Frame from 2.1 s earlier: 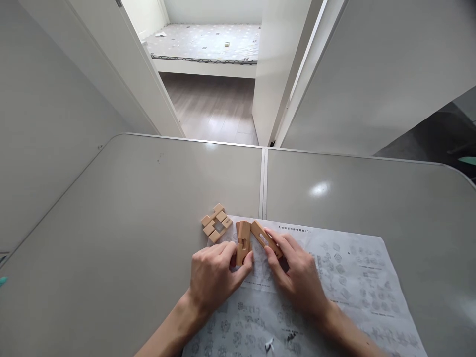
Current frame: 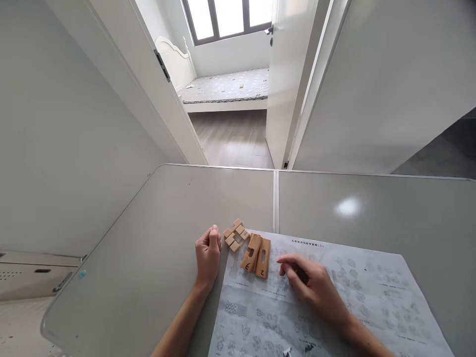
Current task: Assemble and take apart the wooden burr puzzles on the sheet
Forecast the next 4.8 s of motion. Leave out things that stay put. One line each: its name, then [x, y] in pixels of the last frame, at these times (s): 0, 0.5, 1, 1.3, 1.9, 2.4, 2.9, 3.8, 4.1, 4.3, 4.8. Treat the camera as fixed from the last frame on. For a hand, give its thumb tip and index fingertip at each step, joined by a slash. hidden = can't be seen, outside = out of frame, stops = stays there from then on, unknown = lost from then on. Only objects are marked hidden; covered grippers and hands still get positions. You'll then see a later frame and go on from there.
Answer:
left hand: [216, 228]/[213, 248] [217, 228]/[214, 249] [222, 233]/[206, 250] [221, 233]/[203, 250] [220, 235]/[203, 250] [221, 235]/[203, 250] [222, 235]/[203, 249] [223, 231]/[201, 245] [217, 229]/[197, 243] stops
right hand: [287, 267]/[278, 268] [287, 264]/[279, 267] [294, 265]/[297, 281] [295, 269]/[303, 288] [306, 290]/[310, 301] [308, 291]/[316, 299] [307, 283]/[316, 302] [257, 241]/[256, 246] [241, 256]/[226, 239] [242, 250]/[222, 237] [239, 241]/[224, 234]

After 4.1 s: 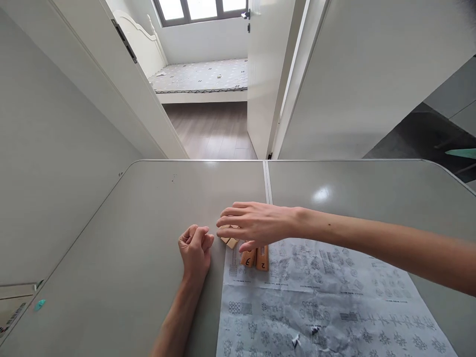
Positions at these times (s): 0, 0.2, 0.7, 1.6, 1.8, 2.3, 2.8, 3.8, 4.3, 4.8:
pale notched wooden block marked 1: hidden hidden hidden hidden hidden hidden hidden [282, 242] [306, 189] [308, 171]
pale notched wooden block marked 2: [225, 240] [225, 240] [223, 236] [274, 245] [303, 251] [301, 254] [293, 256] [292, 251] stops
pale notched wooden block marked 3: [232, 244] [232, 244] [230, 240] [278, 254] [307, 260] [305, 263] [298, 265] [308, 264] [345, 223] [332, 176]
brown slotted wooden slat marked 2: [263, 258] [263, 258] [263, 258] [263, 258] [263, 258] [265, 244] [269, 228] [266, 235] [264, 240] [264, 240]
left hand: [210, 229]/[188, 247] [207, 228]/[187, 246] [205, 227]/[186, 246] [216, 226]/[194, 245] [239, 235]/[226, 254] [266, 243]/[264, 223] [270, 244]/[277, 236] [292, 241]/[288, 237] [308, 188]/[308, 199] [311, 184]/[307, 187]
right hand: [239, 254]/[221, 238] [238, 247]/[216, 236] [234, 239]/[218, 233] [283, 246]/[261, 233] [311, 252]/[293, 243] [307, 259]/[293, 251] [299, 265]/[284, 246] [315, 266]/[313, 263] [346, 235]/[349, 229] [331, 186]/[333, 182]

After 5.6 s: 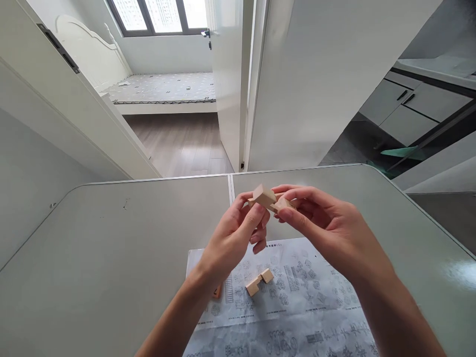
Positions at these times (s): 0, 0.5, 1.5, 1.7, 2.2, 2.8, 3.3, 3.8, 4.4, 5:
pale notched wooden block marked 1: [253, 202] [263, 218] [276, 234] [277, 233] [279, 237] [280, 236] [281, 237] [282, 236] [282, 234] [278, 227]
pale notched wooden block marked 3: [271, 202] [285, 209] [280, 224] [280, 225] [279, 226] [281, 223] [282, 223] [282, 222] [281, 221] [269, 219]
left hand: [268, 199]/[269, 208] [253, 194]/[267, 202] [273, 211]/[290, 220] [276, 213]/[293, 223] [276, 216]/[291, 232] [282, 230]/[289, 240] [283, 229]/[286, 239] [283, 227]/[290, 233] [284, 229]/[288, 238] [295, 251]/[277, 207]
right hand: [279, 208]/[279, 209] [291, 211]/[289, 206] [284, 230]/[279, 224] [284, 229]/[279, 223] [283, 228]/[279, 221] [286, 227]/[281, 221] [286, 225]/[284, 220] [286, 223]/[285, 220] [285, 219]/[286, 220] [278, 206]/[278, 213]

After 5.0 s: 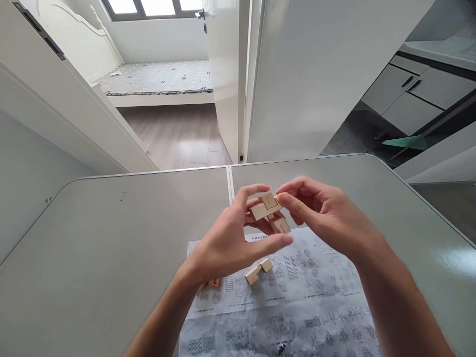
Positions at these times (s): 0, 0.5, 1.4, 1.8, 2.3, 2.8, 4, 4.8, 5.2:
pale notched wooden block marked 1: [276, 216] [252, 196] [242, 191] [244, 194] [259, 203] [259, 200] [269, 218] [277, 226] [267, 218]
pale notched wooden block marked 2: [259, 272] [259, 272] [267, 217] [271, 200] [278, 204] [282, 200] [282, 213] [285, 229] [271, 209]
pale notched wooden block marked 3: [266, 208] [248, 188] [237, 183] [239, 184] [254, 191] [254, 189] [266, 205] [277, 215] [259, 203]
left hand: [293, 239]/[275, 196] [268, 218]/[253, 180] [260, 211]/[244, 175] [262, 213]/[245, 175] [276, 228]/[260, 180] [274, 223]/[260, 178] [275, 244]/[276, 194] [281, 253]/[294, 205] [276, 242]/[274, 191]
right hand: [275, 195]/[276, 203] [260, 233]/[268, 236] [265, 218]/[270, 227] [283, 193]/[279, 203] [282, 184]/[275, 204] [284, 193]/[257, 202] [287, 215]/[279, 229] [286, 233]/[254, 214] [284, 205]/[270, 206]

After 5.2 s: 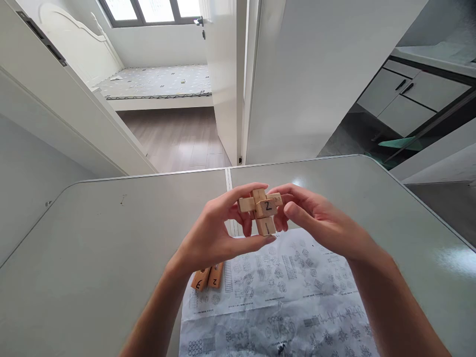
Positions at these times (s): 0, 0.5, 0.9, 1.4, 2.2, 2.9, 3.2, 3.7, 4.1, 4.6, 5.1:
pale notched wooden block marked 1: [264, 217] [267, 225] [270, 229] [272, 221] [296, 219] [324, 232] stops
pale notched wooden block marked 2: [266, 207] [263, 210] [266, 211] [273, 219] [292, 223] [320, 237] stops
pale notched wooden block marked 3: [257, 203] [275, 209] [279, 214] [263, 220] [296, 218] [327, 233] stops
brown slotted wooden slat marked 2: [216, 276] [216, 276] [216, 276] [216, 276] [216, 276] [216, 276] [216, 276] [216, 276] [216, 276] [256, 287] [250, 278]
brown notched wooden slat marked 3: [200, 279] [200, 279] [200, 279] [200, 279] [200, 279] [200, 279] [200, 279] [200, 279] [215, 275] [242, 285] [236, 278]
left hand: [273, 240]/[271, 192] [278, 260]/[281, 201] [282, 260]/[283, 203] [269, 232]/[278, 196] [272, 233]/[275, 193] [257, 241]/[261, 225] [231, 241]/[234, 231] [209, 248]/[214, 240] [203, 253]/[211, 237] [233, 262]/[243, 247] [234, 285]/[224, 284]
right hand: [280, 205]/[267, 206] [272, 214]/[289, 228] [275, 213]/[297, 233] [273, 200]/[300, 235] [301, 216]/[314, 238] [326, 234]/[343, 256] [328, 235]/[343, 256] [332, 234]/[341, 255] [365, 229]/[370, 248] [263, 277]/[260, 255] [252, 289]/[253, 253]

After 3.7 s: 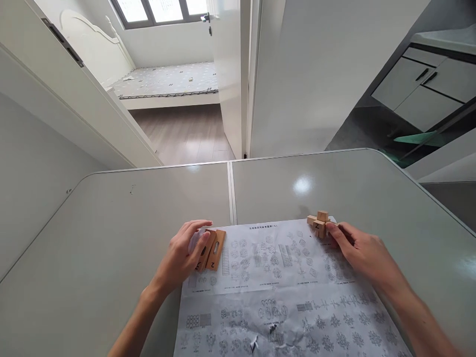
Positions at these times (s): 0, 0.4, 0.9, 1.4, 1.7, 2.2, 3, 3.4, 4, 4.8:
brown slotted wooden slat marked 2: [216, 250] [216, 250] [243, 259] [244, 257] [246, 255] [247, 261] [244, 267] stops
brown notched wooden slat marked 3: [205, 250] [204, 248] [229, 256] [229, 257] [221, 258] [227, 264] stops
left hand: [207, 233]/[212, 227] [200, 236]/[210, 224] [228, 246]/[239, 234] [230, 268]/[220, 267] [226, 263]/[222, 270] [217, 258]/[218, 281] [214, 253]/[213, 276] stops
right hand: [328, 225]/[338, 246] [361, 219]/[367, 240] [257, 262]/[255, 242] [246, 274]/[249, 240] [252, 272]/[255, 240] [253, 292]/[257, 249] [252, 296]/[251, 248] [254, 294]/[247, 248] [256, 297]/[247, 250] [254, 295]/[248, 252]

